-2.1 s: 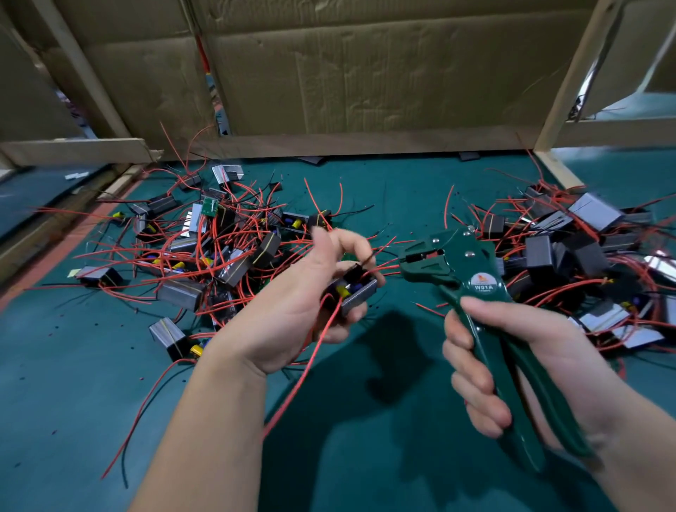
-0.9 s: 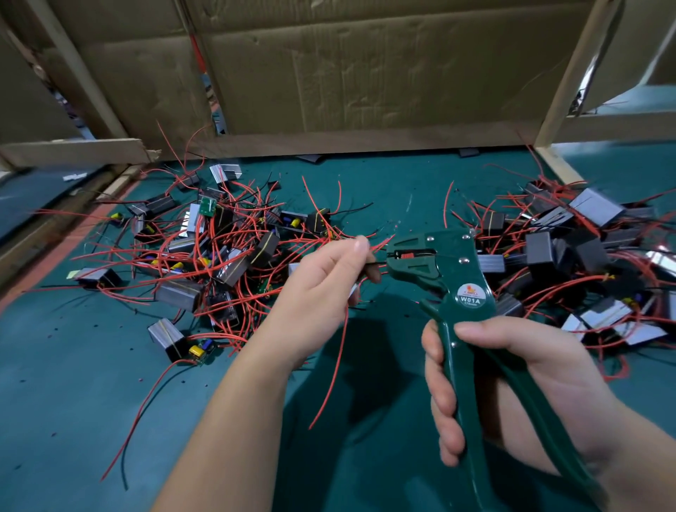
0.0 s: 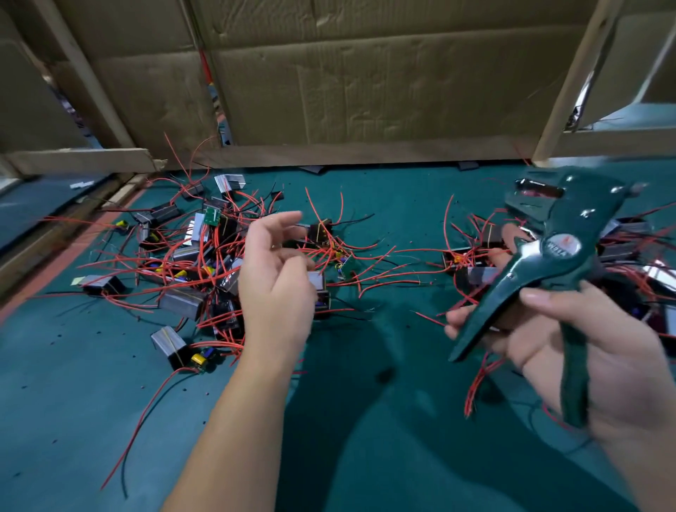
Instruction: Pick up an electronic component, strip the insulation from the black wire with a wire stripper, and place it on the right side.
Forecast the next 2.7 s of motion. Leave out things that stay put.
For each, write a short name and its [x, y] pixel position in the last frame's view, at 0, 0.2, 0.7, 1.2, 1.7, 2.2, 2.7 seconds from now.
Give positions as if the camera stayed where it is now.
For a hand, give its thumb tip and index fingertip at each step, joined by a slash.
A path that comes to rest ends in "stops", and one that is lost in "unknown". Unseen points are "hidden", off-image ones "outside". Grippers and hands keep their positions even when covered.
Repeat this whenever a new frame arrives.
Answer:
green wire stripper: [558, 262] [541, 267] [537, 270] [430, 317] [467, 300] [458, 315] [475, 311]
black electronic component with wires: [481, 278] [475, 293] [508, 286] stops
black electronic component with wires: [321, 302] [321, 302] [311, 297] [315, 298] [333, 268] [329, 287] [339, 296]
left hand: [293, 258]/[302, 219] [274, 268]/[295, 223] [325, 293]/[323, 276] [341, 293]/[328, 287] [330, 237]/[350, 225] [345, 254]/[359, 277] [365, 268]/[365, 292]
right hand: [526, 303]/[486, 248] [512, 300]/[478, 265] [541, 285]/[485, 293] [442, 347]/[395, 360] [485, 316]/[409, 304] [450, 318]/[386, 324] [454, 334]/[436, 353]

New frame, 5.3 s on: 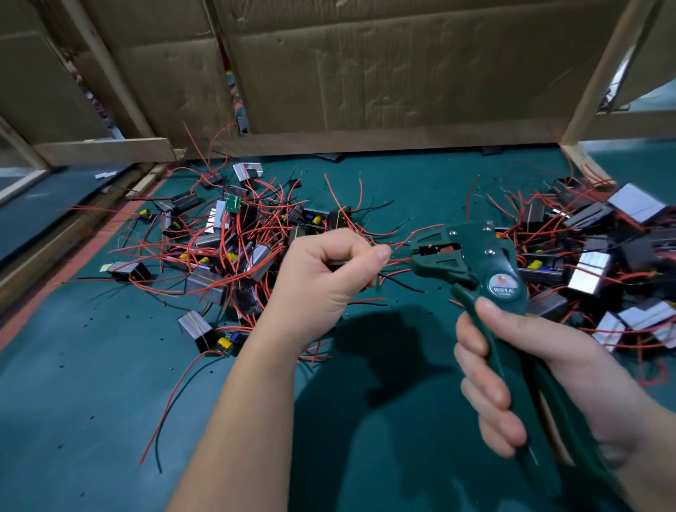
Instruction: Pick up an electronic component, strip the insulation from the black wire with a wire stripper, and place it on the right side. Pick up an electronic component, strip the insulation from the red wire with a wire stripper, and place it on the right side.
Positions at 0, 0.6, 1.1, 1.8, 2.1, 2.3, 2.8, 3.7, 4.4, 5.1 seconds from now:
green wire stripper: hidden [489, 296] [588, 248] [574, 260] [546, 269] [525, 278] [534, 282] [506, 291] [498, 305] [484, 301]
black electronic component with wires: hidden [428, 270] [496, 268] [496, 268] hidden hidden hidden hidden hidden hidden
black electronic component with wires: hidden [332, 267] [335, 266] [352, 223] [347, 234] [340, 239] [358, 255] [358, 268] [355, 265] [360, 268]

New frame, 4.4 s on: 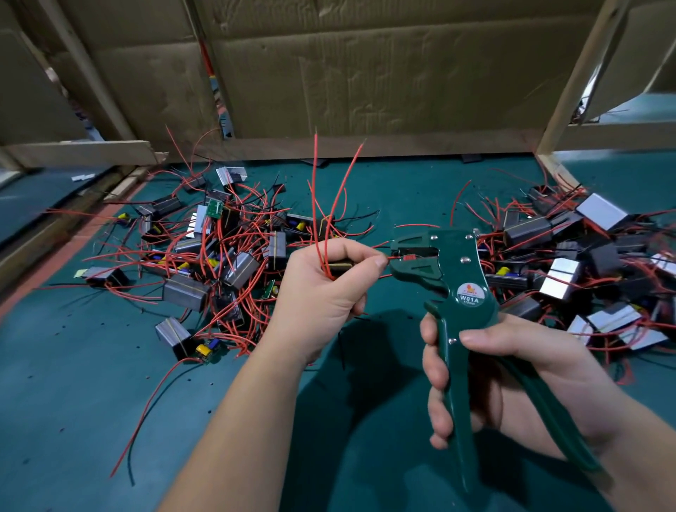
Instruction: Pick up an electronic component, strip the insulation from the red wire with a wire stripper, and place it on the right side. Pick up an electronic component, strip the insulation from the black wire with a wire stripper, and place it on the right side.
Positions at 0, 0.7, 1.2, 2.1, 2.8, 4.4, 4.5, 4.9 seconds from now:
green wire stripper: [470, 309] [457, 305] [504, 279] [467, 306] [489, 301] hidden hidden hidden
black electronic component with wires: [338, 269] [343, 272] [367, 290] [329, 266] [342, 270] [458, 273] stops
left hand: [382, 257]/[387, 267] [343, 222]/[358, 252] [418, 306]/[408, 292] [371, 257]/[381, 250] [383, 264]/[390, 262] unknown
right hand: [462, 349]/[420, 337] [481, 338]/[391, 324] [535, 306]/[429, 275] [476, 344]/[397, 330] [468, 283]/[452, 336] unknown

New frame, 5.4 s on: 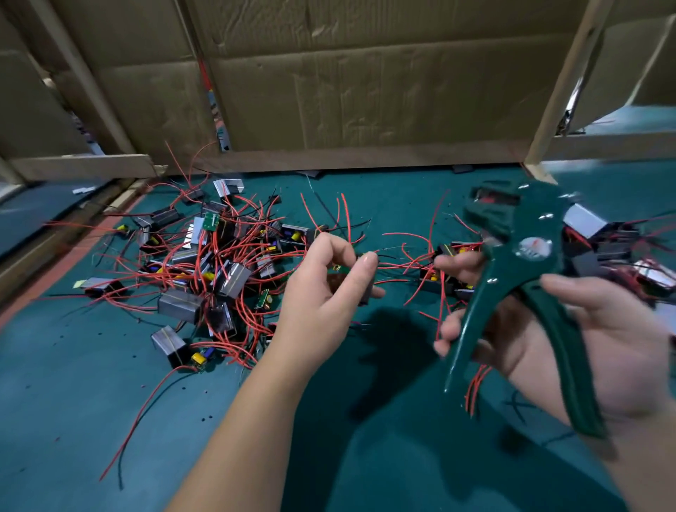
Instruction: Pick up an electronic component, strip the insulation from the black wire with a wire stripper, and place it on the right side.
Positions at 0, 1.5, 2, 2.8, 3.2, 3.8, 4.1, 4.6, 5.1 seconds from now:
green wire stripper: hidden [496, 272] [488, 280] [457, 301] [459, 305] [449, 311] [446, 315] [464, 306] [497, 287]
black electronic component with wires: hidden [359, 326] [368, 331] [319, 279] [329, 282] [329, 281] [324, 280] [328, 283] [342, 308]

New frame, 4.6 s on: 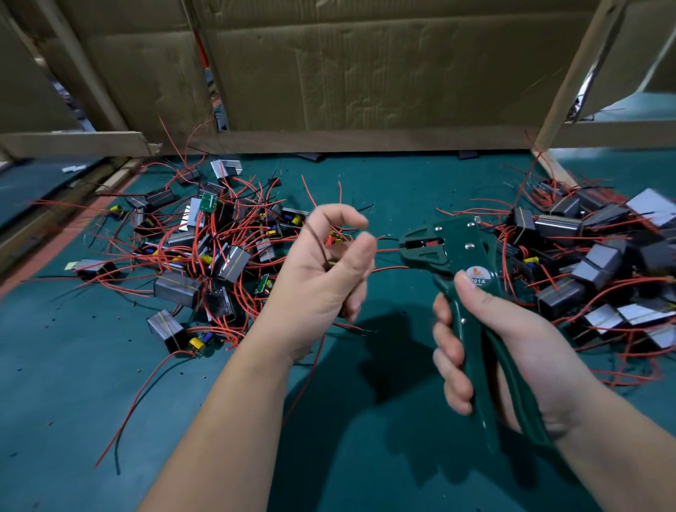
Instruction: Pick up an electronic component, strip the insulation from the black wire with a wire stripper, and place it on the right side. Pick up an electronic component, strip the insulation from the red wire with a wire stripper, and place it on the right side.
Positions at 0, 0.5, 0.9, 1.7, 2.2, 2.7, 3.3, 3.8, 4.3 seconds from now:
green wire stripper: [476, 292] [511, 273] [480, 287] [481, 290] [491, 274] [510, 268] [503, 273] [495, 276] [493, 278]
black electronic component with wires: [336, 266] [350, 293] [328, 260] [327, 263] [416, 230] hidden hidden hidden hidden
black electronic component with wires: [233, 264] [233, 264] [233, 264] [233, 264] [233, 264] [233, 264] [233, 264] [258, 237] [288, 203]
left hand: [384, 230]/[369, 236] [274, 199]/[381, 279] [368, 234]/[359, 259] [361, 231]/[349, 265] [302, 211]/[354, 203] [361, 278]/[360, 258] [313, 242]/[322, 214] [227, 276]/[220, 226] [289, 214]/[261, 172]
right hand: [453, 279]/[435, 321] [512, 279]/[461, 273] [501, 313]/[430, 298] [467, 290]/[430, 302] [455, 308]/[426, 274] [472, 295]/[459, 256] [471, 301]/[452, 266] [471, 306]/[444, 258] [474, 314]/[428, 266]

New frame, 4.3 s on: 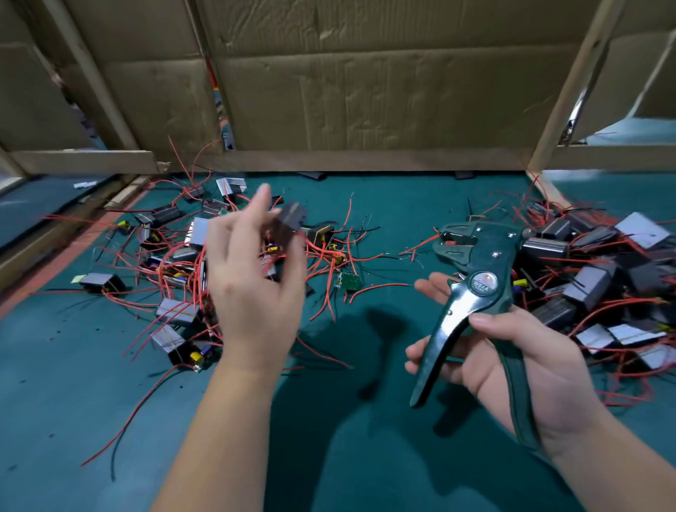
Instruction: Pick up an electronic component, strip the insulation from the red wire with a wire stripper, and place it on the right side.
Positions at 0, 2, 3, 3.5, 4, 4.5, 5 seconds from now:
green wire stripper: [483, 297] [448, 324] [445, 330] [452, 327] [461, 334] [439, 324] [532, 285]
black electronic component with wires: [287, 223] [330, 282] [341, 312] [338, 306] [344, 310] [353, 305] hidden
left hand: [288, 232]/[263, 193] [375, 269]/[366, 293] [366, 265]/[349, 298] [358, 262]/[368, 282] [361, 253]/[373, 282] [357, 236]/[370, 292] [313, 249]/[321, 237]
right hand: [464, 331]/[421, 284] [391, 271]/[358, 318] [452, 346]/[400, 361] [448, 342]/[403, 360] [448, 315]/[422, 373] [452, 314]/[372, 339] [493, 294]/[488, 286]

